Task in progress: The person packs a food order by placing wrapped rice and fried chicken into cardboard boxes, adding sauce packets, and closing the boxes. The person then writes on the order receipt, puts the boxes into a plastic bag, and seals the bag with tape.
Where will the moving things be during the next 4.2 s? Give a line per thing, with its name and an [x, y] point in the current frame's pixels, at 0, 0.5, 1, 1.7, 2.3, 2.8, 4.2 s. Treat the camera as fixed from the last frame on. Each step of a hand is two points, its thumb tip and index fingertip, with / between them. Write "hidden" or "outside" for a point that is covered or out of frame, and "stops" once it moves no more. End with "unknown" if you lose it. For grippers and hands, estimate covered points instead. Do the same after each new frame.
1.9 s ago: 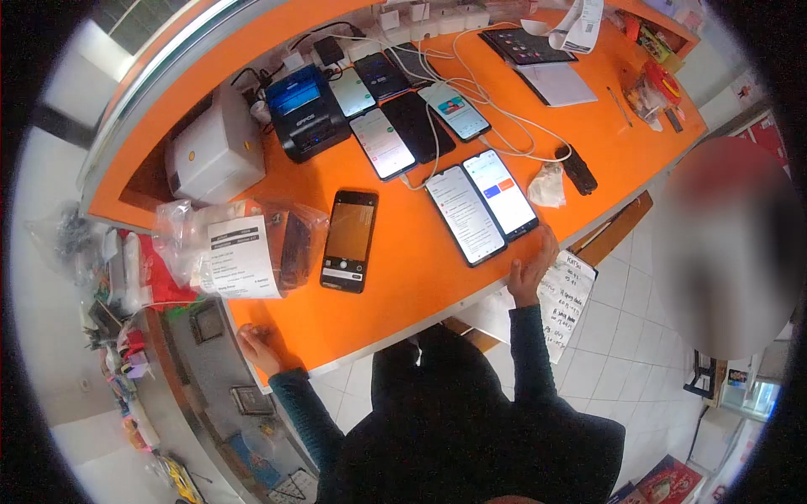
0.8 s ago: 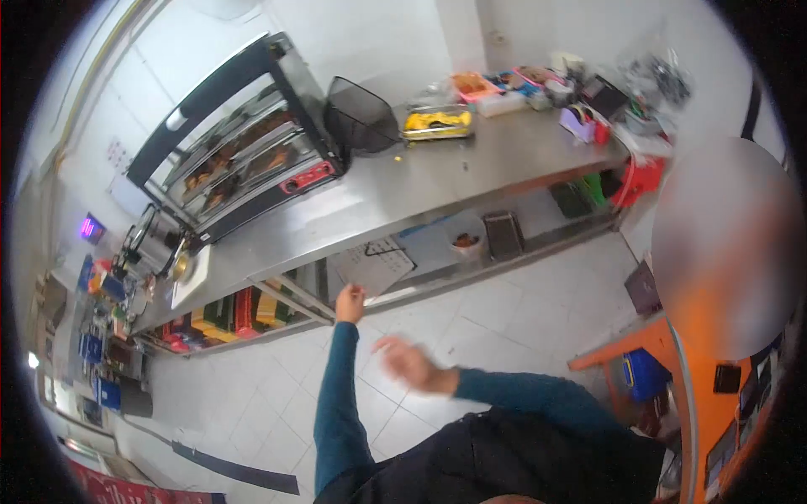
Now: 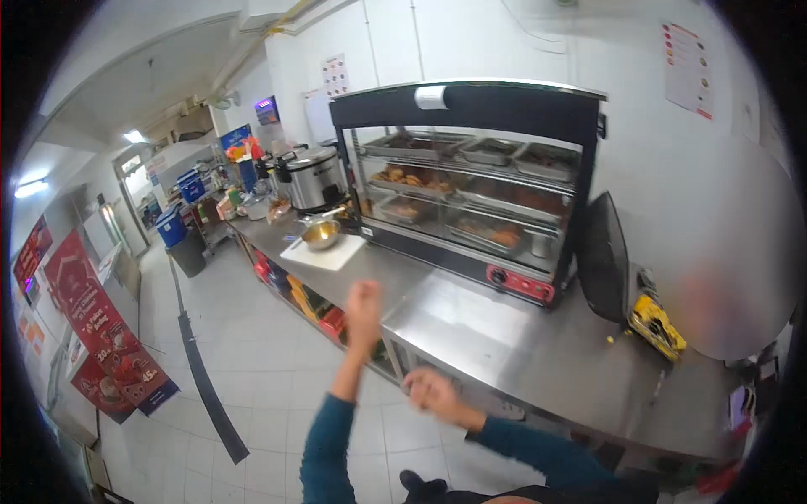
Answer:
left hand: [377, 285]/[377, 291] [398, 301]/[404, 317] [374, 248]/[377, 255] [378, 235]/[381, 240] [375, 241]/[379, 244] [367, 243]/[370, 247] [248, 261]/[258, 253]
right hand: [412, 390]/[405, 385] [454, 152]/[467, 147] [432, 95]/[433, 85] [431, 100]/[431, 85] [432, 102]/[429, 86] [425, 105]/[428, 86] [266, 283]/[263, 269]

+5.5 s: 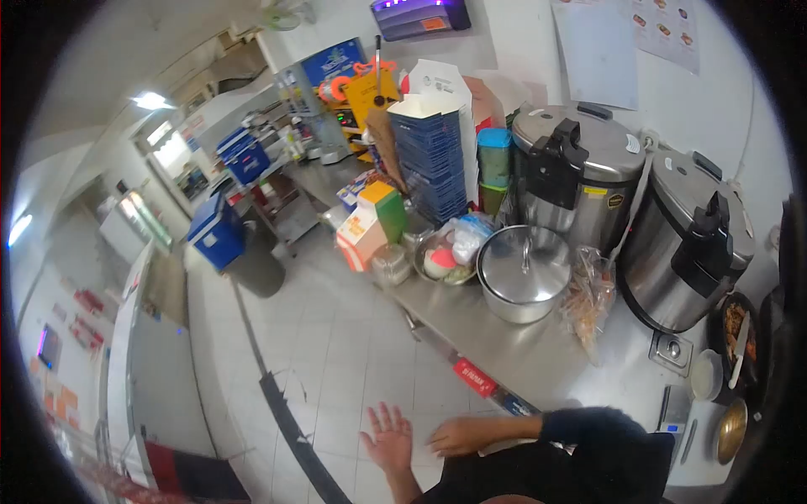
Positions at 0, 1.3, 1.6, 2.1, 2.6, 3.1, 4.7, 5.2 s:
red and white cardboard food box: hidden [473, 111] [467, 109] [462, 53] [402, 87] [497, 243] [624, 373] [624, 373]
red and white cardboard food box: hidden hidden hidden [469, 51] [447, 71] [602, 314] hidden hidden
steel rice cooker lid with black handle: [577, 139] [577, 139] [577, 139] [577, 139] [577, 139] [577, 139] [599, 83] hidden
left hand: [358, 431]/[368, 408] [494, 128]/[487, 127] [487, 124]/[483, 125] [483, 53]/[484, 50] [475, 112]/[470, 88] [521, 370]/[538, 347] [574, 33]/[581, 30] unknown
right hand: [443, 459]/[431, 450] [477, 134]/[481, 127] [477, 134]/[484, 122] [475, 128]/[488, 121] [464, 113]/[447, 100] [590, 362]/[620, 352] [592, 150]/[587, 137] unknown

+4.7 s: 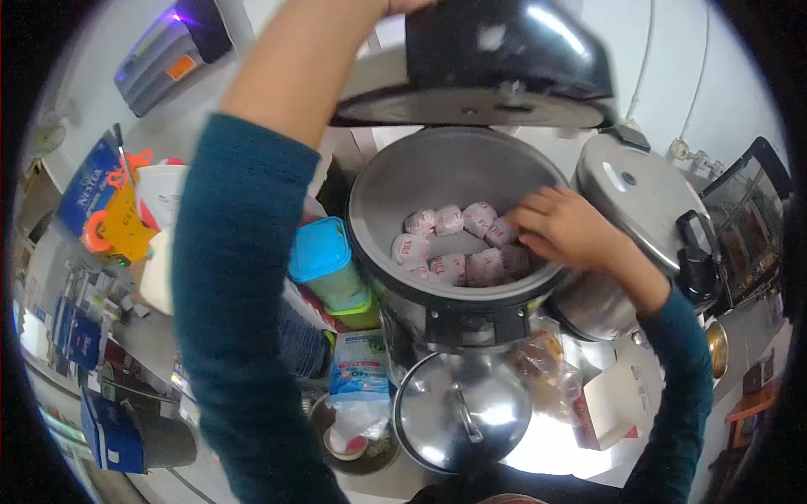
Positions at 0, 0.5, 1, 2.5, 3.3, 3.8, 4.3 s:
red and white cardboard food box: [614, 403] [614, 403] [614, 403] [612, 404] [584, 416] [665, 411] [737, 358]
red and white cardboard food box: hidden hidden hidden [675, 391] [648, 389] [707, 414] [755, 379]
paper-wrapped rice ball: [448, 268] hidden hidden [622, 393] [589, 412] [676, 411] [739, 369]
paper-wrapped rice ball: [485, 266] [485, 266] hidden [671, 395] [636, 378] [698, 404] [747, 378]
steel rice cooker lid with black handle: [473, 69] hidden hidden [464, 181] stops

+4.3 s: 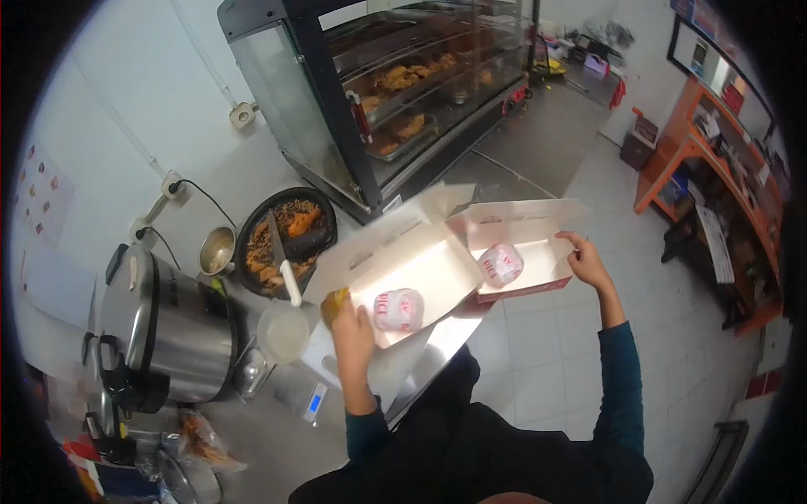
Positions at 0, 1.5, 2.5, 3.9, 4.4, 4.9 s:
red and white cardboard food box: [403, 283] [459, 192] stops
red and white cardboard food box: [520, 255] [493, 149] stops
paper-wrapped rice ball: [398, 310] [461, 205] stops
paper-wrapped rice ball: [501, 263] [490, 161] stops
left hand: [360, 310]/[349, 297] [238, 315]/[214, 341] outside [165, 491]/[157, 486] [162, 498]/[151, 492] [162, 488]/[157, 486]
right hand: [575, 256]/[560, 235] [536, 150]/[534, 143] outside [168, 501]/[164, 499] [160, 493]/[158, 490] outside

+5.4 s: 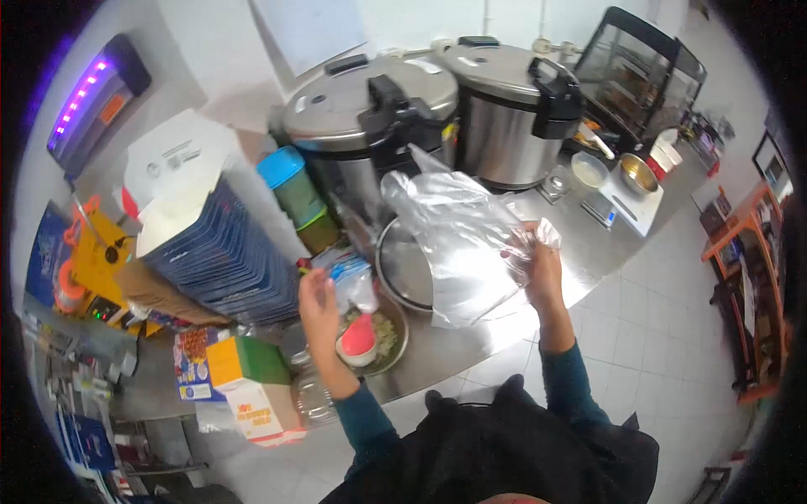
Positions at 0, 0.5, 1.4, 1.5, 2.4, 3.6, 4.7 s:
clear plastic glove: [460, 239] [641, 284] [681, 228] [688, 219] [690, 200] [694, 145] [694, 144]
left hand: [347, 290]/[333, 272] [638, 283]/[635, 279] [689, 223]/[683, 227] [697, 222]/[691, 226] [707, 205]/[703, 204] [703, 153]/[703, 152] [693, 154]/[690, 155]
right hand: [535, 230]/[522, 229] [650, 311]/[638, 306] [713, 237]/[714, 233] [705, 231]/[705, 227] [697, 218]/[694, 210] [694, 142]/[683, 137] [698, 134]/[695, 130]

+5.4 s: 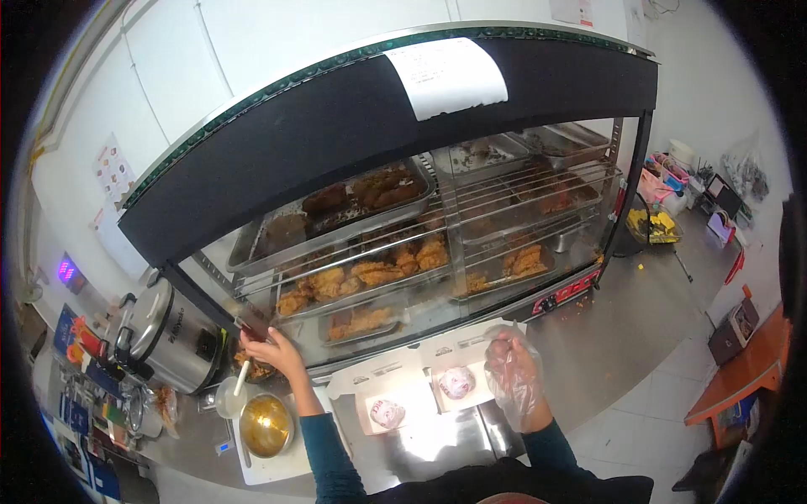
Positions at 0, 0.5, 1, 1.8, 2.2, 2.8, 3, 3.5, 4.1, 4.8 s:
clear plastic glove: [512, 374] [509, 385] [529, 394] [520, 405] [497, 406] [378, 335] [369, 346] [355, 319] [368, 323] [389, 390]
sliding glass door of food warmer: [343, 265] [439, 246] [516, 217] stops
fried chicken piece: [345, 329] [345, 329] [345, 329] [345, 329] [345, 329] [345, 329] [345, 329] [345, 327] [352, 320] [387, 366]
left hand: [270, 329]/[241, 330] [394, 315]/[344, 299] [405, 58]/[388, 37] [402, 115]/[400, 38] [352, 167]/[297, 79] [286, 447]/[279, 440] [294, 458]/[288, 452] [292, 471]/[287, 465] [293, 472]/[290, 467] [304, 465]/[302, 458]
right hand: [516, 339]/[501, 336] [510, 349]/[500, 344] [532, 364]/[526, 360] [523, 373]/[518, 370] [477, 387]/[476, 374] [354, 338]/[355, 335] [346, 347]/[343, 344] [336, 324]/[328, 311] [352, 338]/[340, 311] [365, 385]/[368, 363]

